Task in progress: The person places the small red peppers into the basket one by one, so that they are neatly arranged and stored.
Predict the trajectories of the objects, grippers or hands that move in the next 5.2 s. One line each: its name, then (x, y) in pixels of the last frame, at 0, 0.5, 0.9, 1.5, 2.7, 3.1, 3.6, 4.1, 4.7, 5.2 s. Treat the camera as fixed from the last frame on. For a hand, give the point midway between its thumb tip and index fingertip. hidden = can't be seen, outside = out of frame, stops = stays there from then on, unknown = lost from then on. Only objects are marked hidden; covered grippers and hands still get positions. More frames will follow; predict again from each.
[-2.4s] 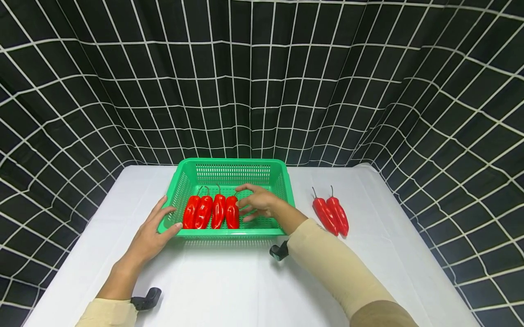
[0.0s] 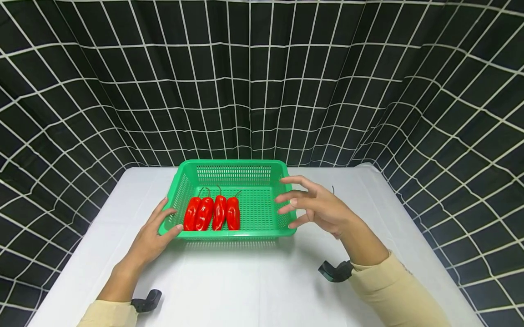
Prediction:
right hand: (290, 193) (309, 190) (327, 186) (344, 180) (357, 185) (353, 194) (347, 201) (343, 202) (339, 206) (344, 206)

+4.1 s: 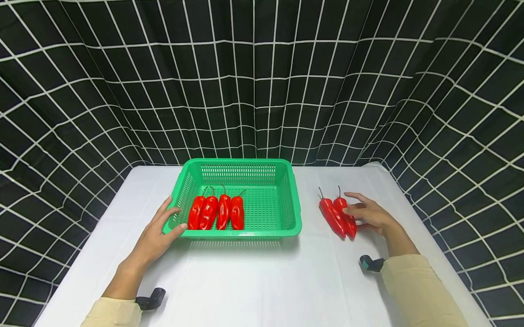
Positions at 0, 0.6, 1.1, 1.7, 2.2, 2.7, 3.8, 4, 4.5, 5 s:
small red pepper: (346, 217) (345, 216) (348, 216) (357, 214) (359, 212) (363, 209) (357, 205) (353, 204) (331, 201) (302, 199)
right hand: (349, 203) (346, 207) (350, 206) (361, 203) (364, 200) (369, 194) (366, 188) (362, 186) (340, 183) (312, 182)

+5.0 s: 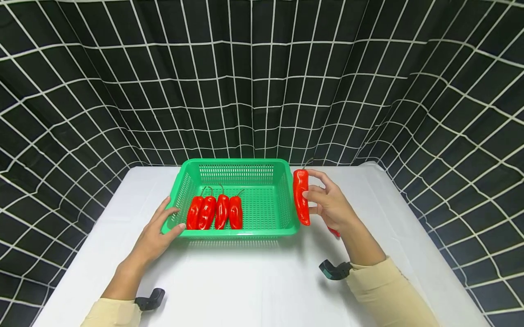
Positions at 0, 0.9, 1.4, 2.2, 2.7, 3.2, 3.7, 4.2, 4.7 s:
small red pepper: (300, 197) (271, 197) (264, 198) (256, 204) (247, 212) stops
right hand: (309, 181) (279, 183) (271, 185) (261, 193) (259, 200) (258, 199) (258, 198) (266, 195) (278, 192)

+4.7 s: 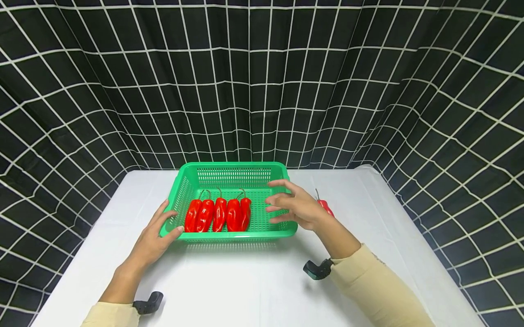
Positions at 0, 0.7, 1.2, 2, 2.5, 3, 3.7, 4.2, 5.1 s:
right hand: (275, 194) (299, 187) (315, 183) (329, 185) (337, 186) (340, 188) (337, 196) (335, 200) (327, 206)

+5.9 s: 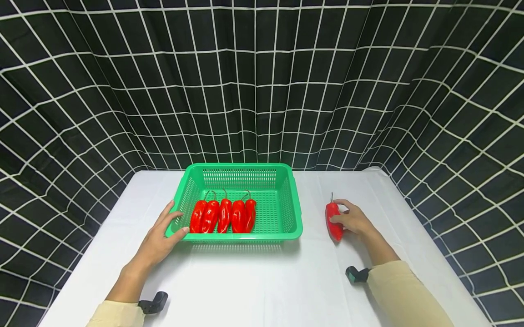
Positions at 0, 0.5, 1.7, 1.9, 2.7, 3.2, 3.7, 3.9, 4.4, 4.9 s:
small red pepper: (334, 222) (339, 222) (348, 213) (348, 209) (336, 201) (318, 195) (299, 195) (293, 196) (279, 200) (271, 201)
right hand: (338, 211) (344, 210) (354, 197) (354, 194) (342, 183) (324, 178) (306, 178) (298, 180) (284, 184) (275, 186)

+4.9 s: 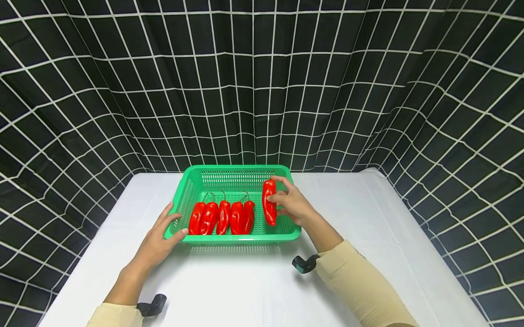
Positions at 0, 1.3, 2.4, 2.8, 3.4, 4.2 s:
small red pepper: (269, 203) (259, 216) (267, 218) stops
right hand: (273, 188) (264, 204) (260, 202) (263, 199) (271, 195) (289, 188)

